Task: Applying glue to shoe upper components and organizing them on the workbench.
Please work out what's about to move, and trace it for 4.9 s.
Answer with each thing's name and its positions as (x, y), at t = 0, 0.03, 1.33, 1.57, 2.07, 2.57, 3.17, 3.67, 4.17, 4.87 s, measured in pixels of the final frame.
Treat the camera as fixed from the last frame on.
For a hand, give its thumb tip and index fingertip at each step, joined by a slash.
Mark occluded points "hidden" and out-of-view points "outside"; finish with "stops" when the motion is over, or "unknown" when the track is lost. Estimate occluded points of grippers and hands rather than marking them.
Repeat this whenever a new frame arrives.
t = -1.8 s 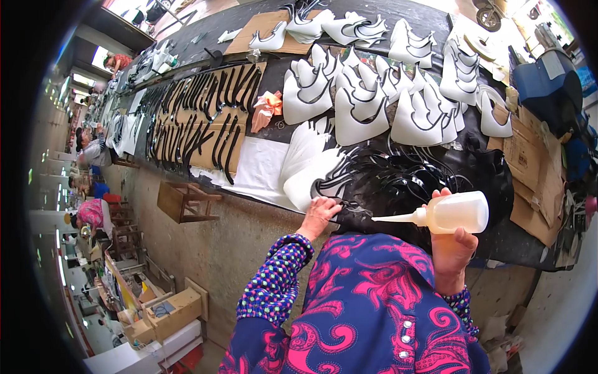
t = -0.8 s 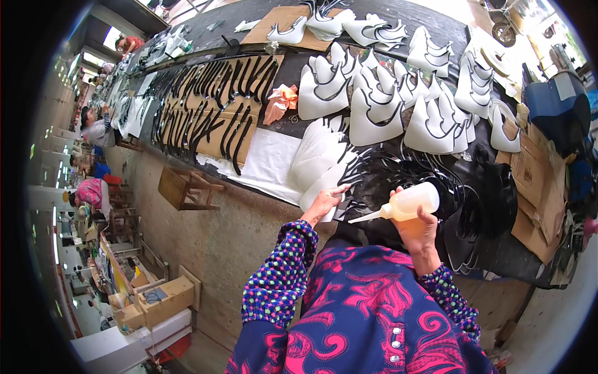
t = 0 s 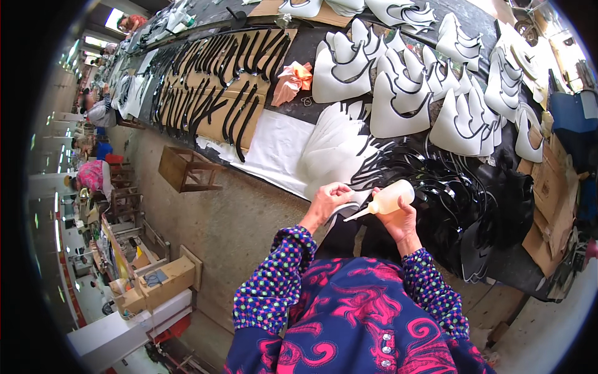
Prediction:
translucent glue squeeze bottle: (392, 198) (391, 199) (535, 310) (531, 315) (516, 327) (512, 326) (513, 324) (518, 322) stops
white shoe upper with black trim: (342, 199) (341, 200) (424, 259) (425, 273) (427, 278) (422, 278) (425, 279) (425, 279) (424, 279) (426, 275)
left hand: (350, 195)/(350, 192) (349, 195)/(349, 192) (447, 250)/(453, 230) (442, 256)/(451, 231) (451, 261)/(454, 231) (446, 262)/(447, 232) (451, 265)/(454, 234) (448, 264)/(451, 235) (446, 264)/(450, 234) (444, 260)/(448, 230)
right hand: (404, 198)/(387, 186) (403, 198)/(387, 186) (509, 352)/(557, 287) (497, 355)/(551, 297) (479, 351)/(540, 313) (478, 351)/(537, 310) (478, 348)/(537, 308) (479, 346)/(539, 309) (481, 346)/(541, 304) (478, 346)/(539, 304)

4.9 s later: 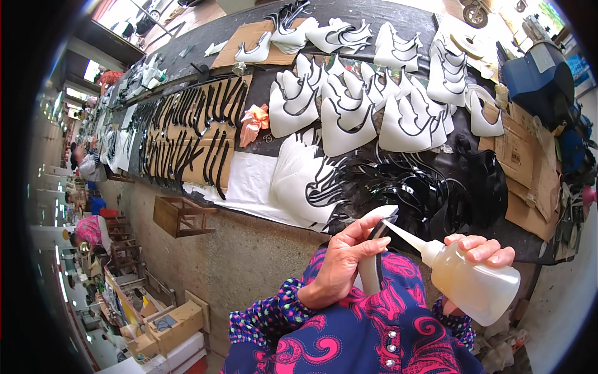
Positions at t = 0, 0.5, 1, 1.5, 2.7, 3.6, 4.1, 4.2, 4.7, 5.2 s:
translucent glue squeeze bottle: (472, 281) (476, 279) (475, 277) (477, 273) (466, 270) (466, 268) (546, 246) (550, 252) (546, 255) (541, 246)
white shoe upper with black trim: (371, 258) (370, 256) (369, 258) (369, 259) (364, 252) (361, 247) (482, 164) (496, 131) (482, 126) (476, 128)
left hand: (383, 242)/(383, 216) (379, 238)/(380, 214) (381, 241)/(385, 217) (383, 241)/(386, 217) (382, 238)/(383, 214) (370, 235)/(374, 215) (454, 128)/(454, 137) (475, 96)/(473, 103) (493, 125)/(487, 126) (494, 133)/(488, 123)
right hand: (440, 316)/(494, 259) (447, 314)/(497, 255) (444, 314)/(494, 256) (447, 311)/(494, 254) (434, 307)/(484, 250) (440, 299)/(483, 247) (543, 261)/(550, 235) (546, 263)/(553, 243) (548, 260)/(548, 250) (543, 255)/(544, 237)

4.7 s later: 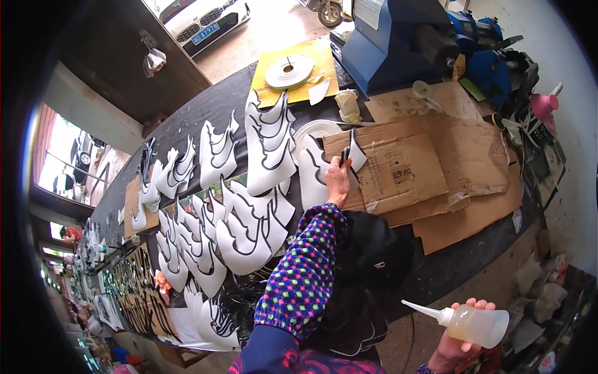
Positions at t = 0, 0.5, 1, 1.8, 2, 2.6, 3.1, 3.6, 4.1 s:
translucent glue squeeze bottle: (476, 325) (464, 313) (344, 353) outside outside outside outside outside outside
white shoe upper with black trim: (327, 178) (323, 185) (320, 197) stops
white shoe upper with black trim: hidden hidden (227, 340) (225, 342) (210, 354) outside outside outside outside
left hand: (348, 159)/(343, 163) (354, 169)/(340, 161) (233, 333)/(223, 328) (232, 329)/(228, 325) (208, 339)/(208, 329) outside/(219, 363) outside/(222, 366) outside/(227, 366) outside/(228, 367)
right hand: (468, 347)/(488, 301) (462, 335)/(475, 285) outside/(354, 316) outside/(248, 350) outside/(242, 373) outside outside outside outside

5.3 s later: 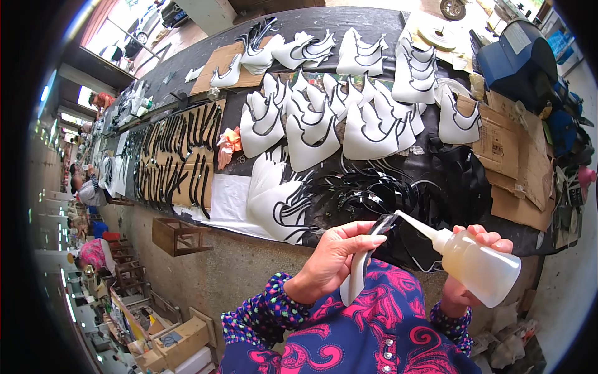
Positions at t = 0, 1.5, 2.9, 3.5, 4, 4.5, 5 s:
translucent glue squeeze bottle: (478, 267) (486, 252) hidden (542, 238) (543, 240) (539, 229) (539, 234)
white shoe upper with black trim: (359, 265) (351, 253) (457, 242) (464, 199) (440, 128) (429, 131) (441, 131)
left hand: (376, 239)/(381, 224) (361, 230)/(368, 232) (476, 223)/(471, 212) (478, 172)/(474, 169) (458, 125)/(453, 117) (456, 138)/(455, 124) (420, 141)/(416, 128)
right hand: (463, 306)/(492, 248) (473, 271)/(500, 231) unknown

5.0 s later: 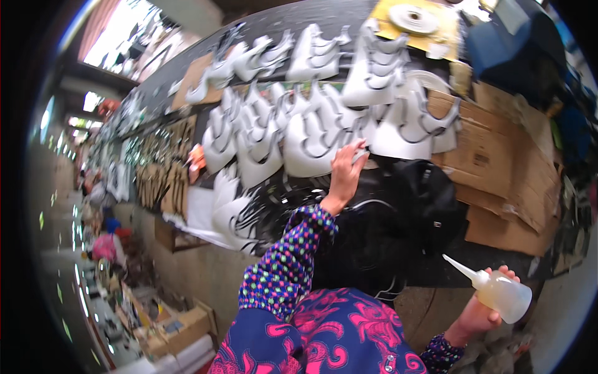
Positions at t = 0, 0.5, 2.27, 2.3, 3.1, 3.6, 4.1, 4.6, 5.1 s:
translucent glue squeeze bottle: (503, 295) (433, 288) (348, 299) (348, 300) (338, 299) (342, 296) (332, 281) (331, 277) (286, 267)
stack of white shoe uppers: (235, 211) (235, 211) (233, 213) (231, 214) (221, 220) (211, 256) (260, 252) (216, 260) (216, 260)
white shoe upper with black trim: hidden hidden hidden hidden hidden hidden (235, 215) (231, 196) (229, 224)
left hand: (364, 158)/(360, 143) (247, 222)/(231, 205) (231, 212)/(229, 202) (230, 212)/(228, 202) (229, 213)/(232, 206) (219, 251)/(230, 236) (270, 243)/(261, 239) (224, 196)/(224, 198) (236, 216)/(225, 213)
right hand: (493, 314)/(515, 273) (427, 314)/(450, 256) (341, 320)/(362, 275) (342, 321)/(362, 275) (332, 320)/(350, 276) (339, 317)/(355, 270) (331, 303)/(341, 252) (329, 302)/(341, 246) (281, 289)/(295, 237)

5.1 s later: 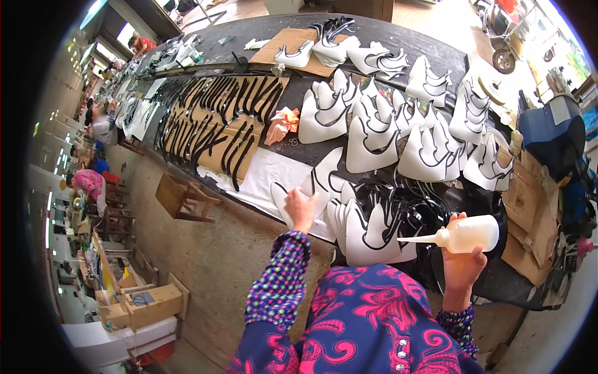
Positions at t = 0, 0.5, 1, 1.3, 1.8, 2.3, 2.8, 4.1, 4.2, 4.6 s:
translucent glue squeeze bottle: (470, 235) (459, 224) (478, 242) (477, 263) (481, 266) (474, 273) (473, 267) (481, 261) (486, 262) (476, 271)
white shoe upper with black trim: (297, 203) (307, 203) (349, 275) (362, 286) (366, 292) stops
left hand: (312, 197)/(297, 190) (315, 194)/(307, 190) (369, 262)/(365, 229) (381, 280)/(374, 242) (381, 289)/(380, 249) (387, 282)/(383, 249) (386, 279)/(380, 247) (385, 281)/(381, 248) (384, 281)/(380, 248) (381, 286)/(382, 253)
right hand: (480, 248)/(471, 214) (468, 238)/(460, 201) (482, 265)/(485, 207) (487, 285)/(488, 236) (492, 282)/(491, 245) (488, 286)/(486, 249) (468, 298)/(484, 243) (477, 291)/(491, 233) (482, 291)/(494, 234) (487, 292)/(485, 247)

